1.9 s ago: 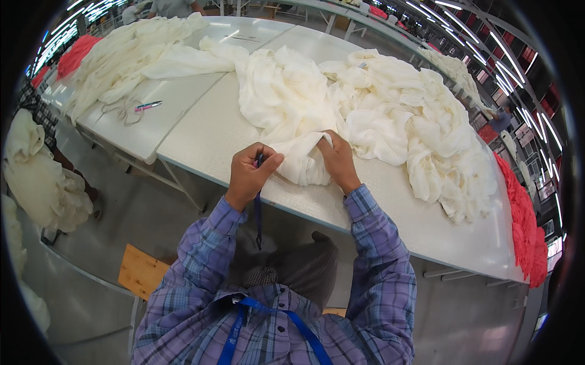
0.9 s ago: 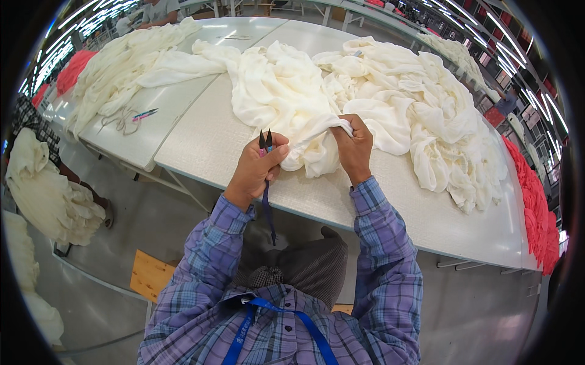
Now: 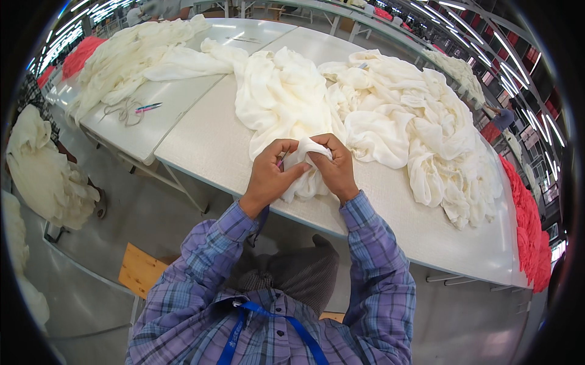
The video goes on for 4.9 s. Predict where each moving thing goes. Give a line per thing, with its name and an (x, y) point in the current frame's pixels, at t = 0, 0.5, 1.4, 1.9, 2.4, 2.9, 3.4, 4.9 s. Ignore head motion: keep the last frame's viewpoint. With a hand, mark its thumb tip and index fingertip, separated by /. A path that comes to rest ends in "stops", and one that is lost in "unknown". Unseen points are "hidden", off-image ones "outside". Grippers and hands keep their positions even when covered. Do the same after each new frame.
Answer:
cream fabric garment: (285, 114) (289, 113) (290, 103) (302, 115) (290, 113) (292, 109) (299, 105) (291, 105)
thread snips with purple strap: (280, 164) (247, 122) (261, 106) (290, 100) (282, 131) (273, 167) (272, 166) (260, 155)
left hand: (305, 165)/(298, 147) (256, 124)/(254, 117) (278, 107)/(278, 111) (306, 104)/(305, 106) (271, 129)/(272, 123) (283, 171)/(277, 156) (282, 171)/(275, 156) (276, 154)/(275, 153)
right hand: (309, 151)/(310, 142) (362, 127)/(364, 124) (293, 163)/(297, 137) (303, 152)/(305, 148) (311, 148)/(312, 143) (301, 156)/(302, 148) (298, 160)/(298, 151) (295, 164)/(298, 159)

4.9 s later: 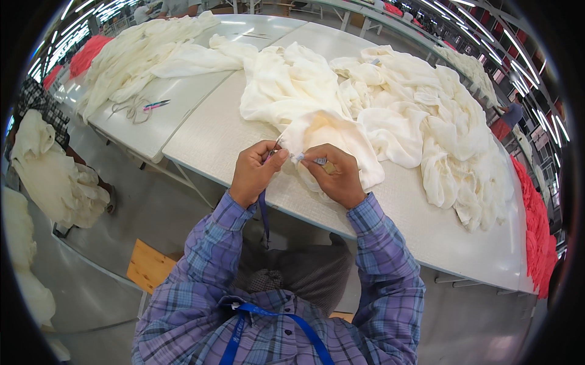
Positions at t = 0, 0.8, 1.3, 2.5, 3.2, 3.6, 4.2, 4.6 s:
cream fabric garment: (302, 102) (293, 106) (295, 118) (300, 112) (301, 121) (293, 123) stops
thread snips with purple strap: (270, 154) (263, 146) (261, 139) (253, 138) (255, 144) (256, 144) (257, 148) (266, 157)
left hand: (286, 152)/(285, 152) (280, 147)/(281, 148) (279, 141)/(279, 142) (269, 139)/(268, 144) (271, 146)/(274, 148) (273, 145)/(276, 148) (273, 150)/(278, 147) (282, 158)/(284, 160)
right hand: (306, 163)/(308, 158) (301, 170)/(302, 165) (325, 147)/(327, 144) (348, 135)/(346, 136) (375, 144)/(382, 138) (255, 226)/(274, 202) (358, 275)/(357, 277) (343, 293)/(340, 272)

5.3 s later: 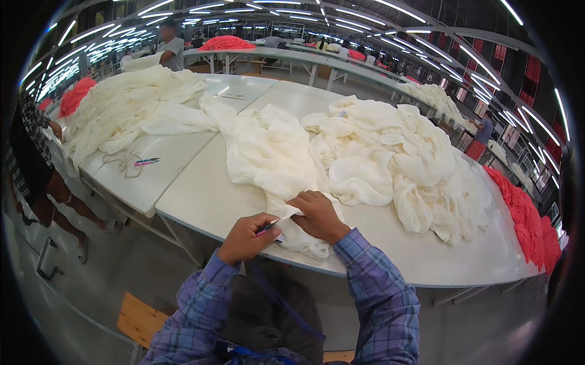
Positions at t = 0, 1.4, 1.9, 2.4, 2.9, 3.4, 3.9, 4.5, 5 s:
thread snips with purple strap: (266, 227) (256, 212) (257, 213) (258, 210) (258, 208) (262, 207) (264, 206) (262, 203) (268, 207)
left hand: (279, 231)/(281, 224) (269, 217)/(268, 218) (270, 216)/(268, 219) (271, 214)/(269, 216) (273, 213)/(270, 214) (274, 211)/(273, 213) (276, 210)/(276, 212) (276, 208)/(275, 209) (279, 207)/(280, 208)
right hand: (291, 216)/(289, 204) (289, 212)/(291, 204) (291, 213)/(292, 205) (292, 212)/(293, 203) (294, 212)/(296, 204) (297, 212)/(298, 205) (298, 212)/(299, 204) (300, 213)/(303, 205) (304, 212)/(304, 205)

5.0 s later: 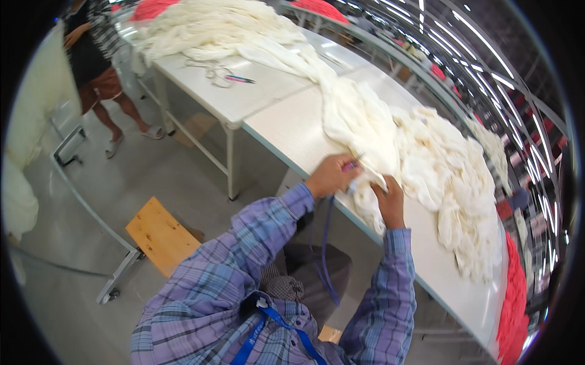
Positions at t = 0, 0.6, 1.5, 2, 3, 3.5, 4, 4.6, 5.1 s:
cream fabric garment: (361, 132) (360, 127) (358, 127) (363, 143) (368, 148) (362, 137) (361, 137) (362, 140) (370, 148)
thread snips with purple strap: (351, 165) (353, 160) (351, 160) (341, 155) (345, 170) (349, 168) (347, 168) (359, 187) (345, 167)
left hand: (361, 170)/(360, 171) (363, 161)/(354, 169) (360, 166)/(357, 171) (352, 161)/(351, 166) (358, 176)/(354, 172) (362, 177)/(356, 173) (360, 172)/(355, 175) (365, 203)/(368, 189) (356, 171)/(354, 177)
right hand: (373, 184)/(375, 178) (372, 184)/(373, 176) (373, 189)/(374, 180) (396, 182)/(398, 177) (383, 203)/(388, 181) (385, 202)/(388, 179) (401, 185)/(396, 179) (386, 187)/(381, 176) (393, 186)/(390, 171)

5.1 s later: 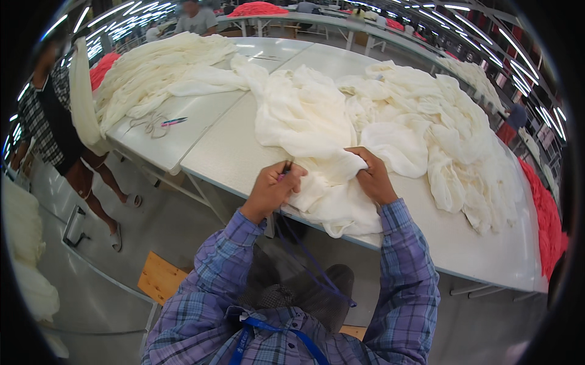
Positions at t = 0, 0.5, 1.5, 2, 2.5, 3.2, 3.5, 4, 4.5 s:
thread snips with purple strap: (286, 170) (308, 177) (264, 163) (286, 169) (293, 168) stops
left hand: (299, 170)/(303, 176) (327, 188)/(318, 183) (287, 163)/(282, 163) (302, 167)/(299, 169) (309, 168)/(306, 170) stops
right hand: (356, 167)/(346, 152) (350, 169)/(341, 149) (341, 172)/(339, 156) (360, 177)/(348, 157) (354, 179)/(343, 165) (354, 182)/(344, 167) (352, 182)/(343, 167) (354, 181)/(344, 168) (357, 179)/(344, 165)

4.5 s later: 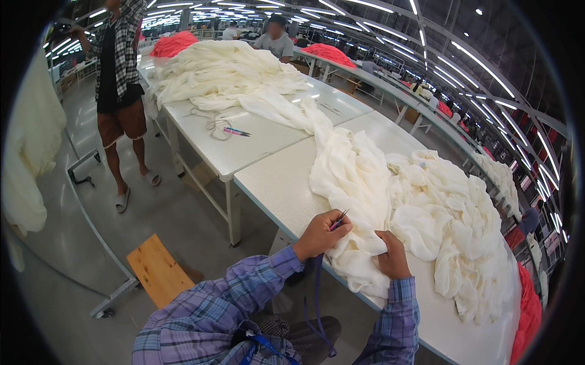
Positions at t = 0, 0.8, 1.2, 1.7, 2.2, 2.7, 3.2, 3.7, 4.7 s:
cream fabric garment: (353, 195) (355, 194) (359, 196) (364, 200) (364, 203) (359, 202) (358, 195) (352, 181) (356, 184)
thread snips with purple strap: (337, 221) (340, 225) (343, 231) (335, 222) (335, 221) (338, 224) (345, 237) (322, 209) (329, 212)
left hand: (351, 226)/(347, 227) (355, 237)/(349, 232) (352, 242)/(350, 237) (346, 230)/(344, 229) (346, 229)/(344, 228) (350, 232)/(349, 231) (354, 241)/(353, 241) (334, 211)/(338, 214) (341, 211)/(341, 217)
right hand: (380, 248)/(374, 234) (377, 242)/(374, 230) (384, 239)/(385, 221) (384, 251)/(389, 237) (388, 277)/(391, 271) (406, 285)/(408, 277) (398, 283)/(401, 280) (337, 260)/(343, 236) (337, 256)/(339, 243)

